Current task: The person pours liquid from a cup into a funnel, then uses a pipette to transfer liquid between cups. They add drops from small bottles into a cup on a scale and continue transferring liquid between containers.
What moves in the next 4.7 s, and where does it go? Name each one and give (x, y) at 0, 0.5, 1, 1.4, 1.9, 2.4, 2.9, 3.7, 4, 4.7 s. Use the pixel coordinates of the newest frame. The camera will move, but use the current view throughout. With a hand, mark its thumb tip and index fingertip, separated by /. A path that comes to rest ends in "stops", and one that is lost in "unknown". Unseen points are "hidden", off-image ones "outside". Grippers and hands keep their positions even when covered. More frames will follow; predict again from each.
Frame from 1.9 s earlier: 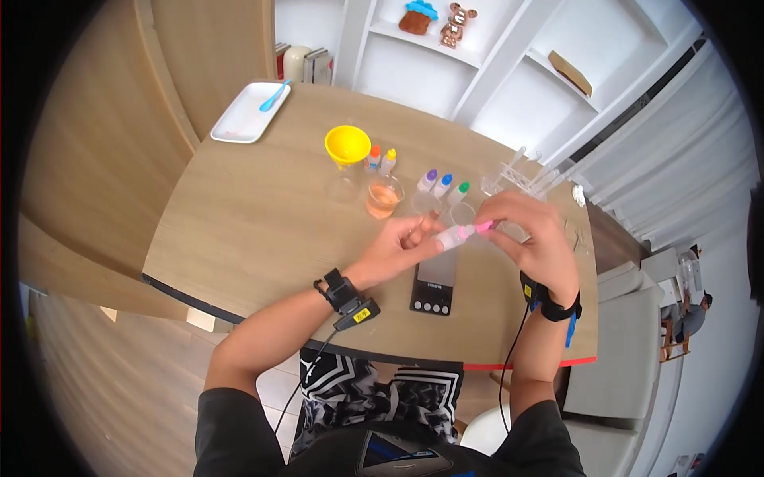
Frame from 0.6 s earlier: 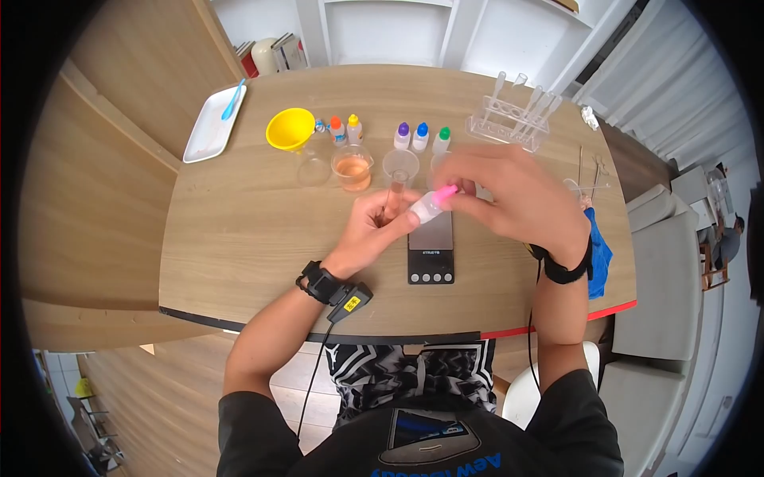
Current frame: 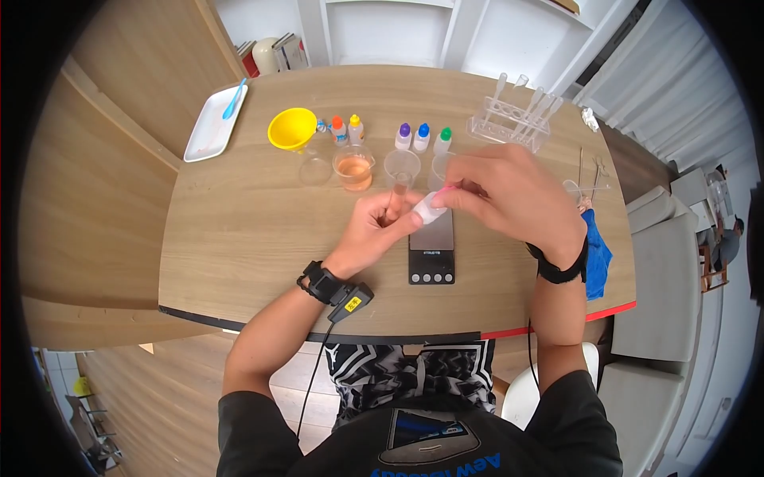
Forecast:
dropper bottle with pink cap: (432, 205) (447, 182) (478, 138) (463, 145) stops
clear test tube: (398, 196) (396, 196) (398, 194) (401, 197) (403, 197) (402, 197) (408, 204) (418, 210) stops
thin clear stirring rod: (592, 190) (592, 190) (592, 190) (592, 190) (576, 190) (565, 190) (583, 184) (468, 155) (418, 190) hidden
left hand: (418, 217)/(425, 206) (416, 209)/(426, 200) (415, 209)/(422, 210) (416, 216)/(422, 215) (416, 218)/(423, 215) (415, 217)/(422, 216) (419, 219)/(422, 227) (423, 228)/(410, 239) (421, 226)/(422, 234) (425, 227)/(425, 236)
right hand: (449, 199)/(463, 187) (466, 166)/(465, 157) (487, 132)/(487, 127) (473, 139)/(470, 132) (588, 113)/(589, 105) (599, 174)/(591, 182) (688, 183)/(669, 176) (505, 144)/(511, 145) (420, 182)/(440, 178) (421, 189)/(449, 191)

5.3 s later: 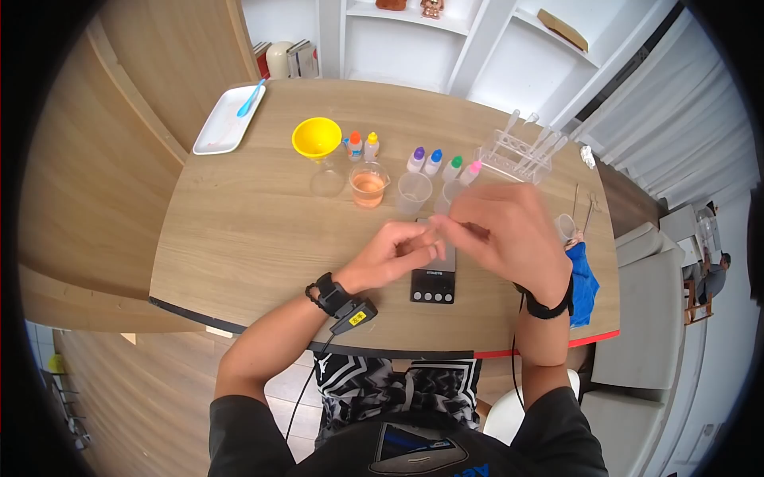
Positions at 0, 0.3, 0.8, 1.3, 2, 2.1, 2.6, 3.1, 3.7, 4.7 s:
right hand: (447, 218)/(465, 227) (447, 224)/(467, 233) (447, 221)/(467, 230) (447, 225)/(462, 232) (449, 224)/(465, 229) (448, 225)/(464, 231) (446, 229)/(467, 231) (456, 203)/(478, 204) (451, 207)/(463, 206) (454, 224)/(464, 219)

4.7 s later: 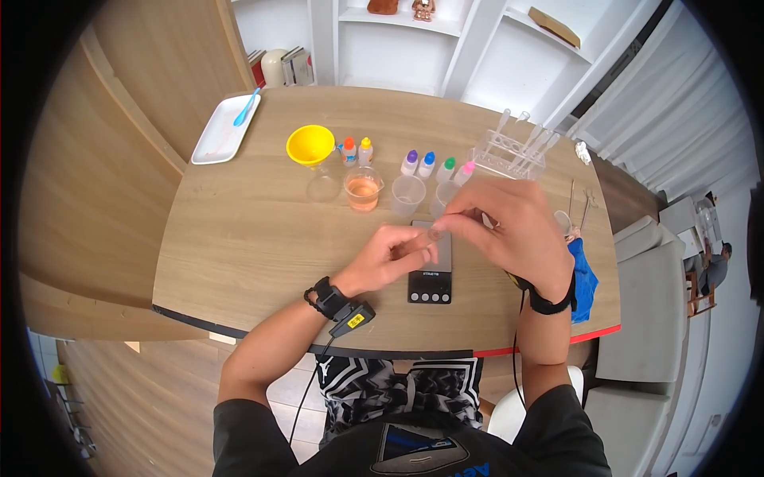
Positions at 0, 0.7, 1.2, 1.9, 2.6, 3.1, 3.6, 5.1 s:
clear test tube: (427, 237) (427, 232) (415, 228) (392, 196) (399, 197) (396, 199) (399, 197) (414, 200)
thin clear stirring rod: hidden (586, 193) (600, 230) (585, 235) stops
left hand: (429, 254)/(429, 260) (428, 249)/(426, 257) (425, 245)/(426, 251) (399, 202)/(400, 198) (392, 212)/(387, 212) (391, 210)/(384, 206) (391, 207)/(386, 203) (401, 206)/(388, 205)
right hand: (444, 225)/(454, 220) (666, 186)/(656, 182) (645, 231)/(637, 235) (647, 245)/(648, 239) (551, 218)/(555, 216) (557, 224)/(560, 220) (557, 225)/(560, 222) unknown

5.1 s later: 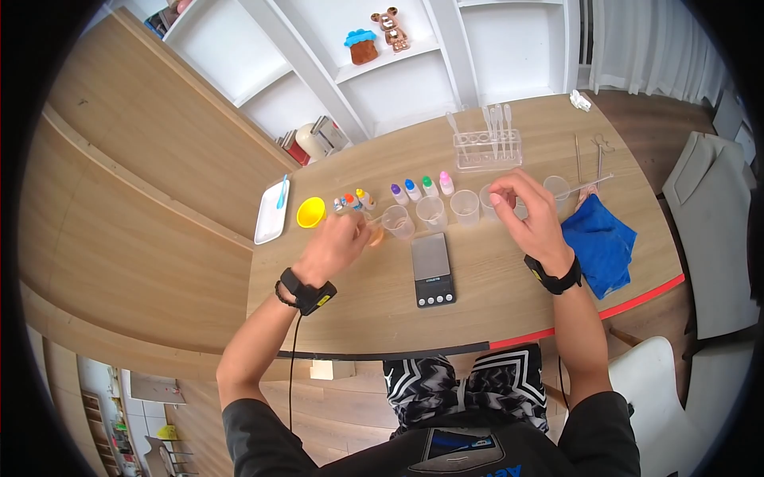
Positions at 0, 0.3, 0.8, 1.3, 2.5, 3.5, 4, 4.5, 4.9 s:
translucent plastic cup: (399, 222) (399, 222) (399, 222) (399, 222) (408, 231) (416, 243) stops
left hand: (366, 228)/(360, 231) (367, 230)/(361, 230) (369, 231)/(363, 230) (367, 230)/(369, 237) (327, 249)/(348, 259) (340, 249)/(352, 261) stops

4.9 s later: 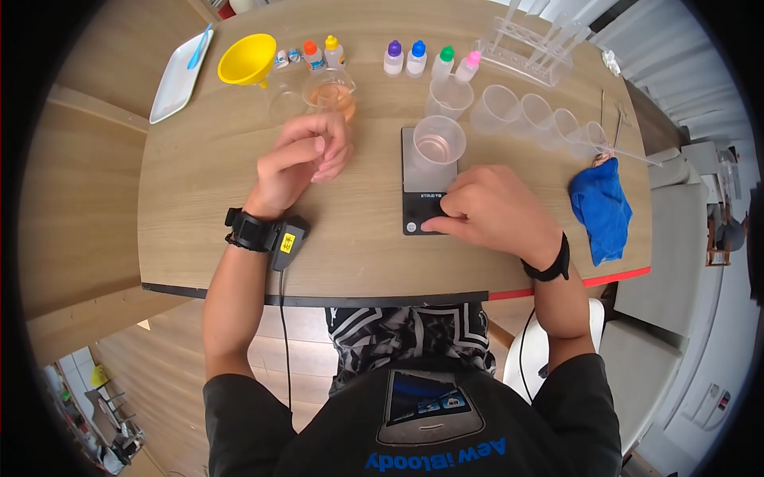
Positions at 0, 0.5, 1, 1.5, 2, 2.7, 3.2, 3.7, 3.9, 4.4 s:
translucent plastic cup: (437, 145) (437, 145) (437, 145) (437, 145) (437, 145) (437, 145) (425, 144) (404, 86) (388, 82) (395, 84)
left hand: (324, 135)/(320, 157) (327, 142)/(315, 156) (325, 146)/(314, 157) (329, 146)/(315, 158) (330, 143)/(314, 158) (331, 152)/(319, 164) (331, 167)/(319, 181) (324, 179)/(316, 188) (327, 180)/(318, 189) (332, 207)/(373, 173)
right hand: (437, 228)/(469, 217) (444, 212)/(485, 207) (452, 214)/(493, 212) (450, 223)/(488, 216) (465, 210)/(502, 208) (467, 215)/(501, 203) (437, 167)/(396, 124) (391, 94)/(368, 57) (371, 101)/(347, 59) (485, 121)/(453, 117)

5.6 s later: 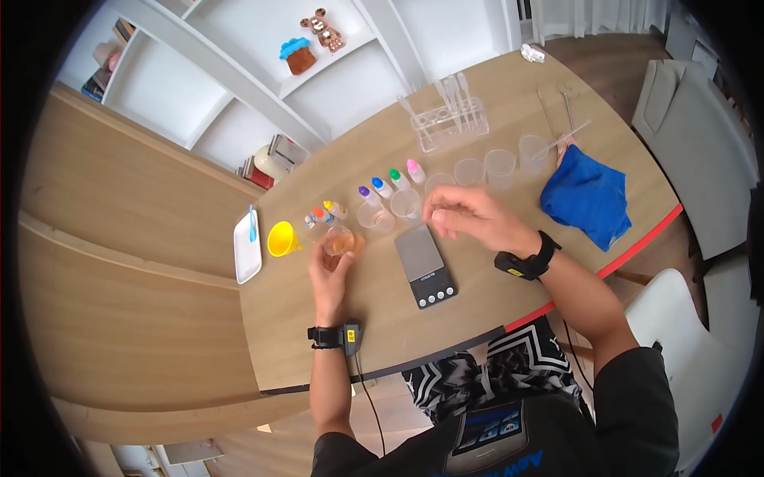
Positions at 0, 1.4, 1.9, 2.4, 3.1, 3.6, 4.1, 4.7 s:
clear test tube: (423, 223) (422, 245) stops
clear beaker of orange liquid: (341, 243) (391, 247) stops
left hand: (349, 253)/(334, 230) (398, 271)/(385, 229) stops
right hand: (433, 216)/(429, 222) (430, 260)/(432, 257) (430, 261)/(434, 260) unknown

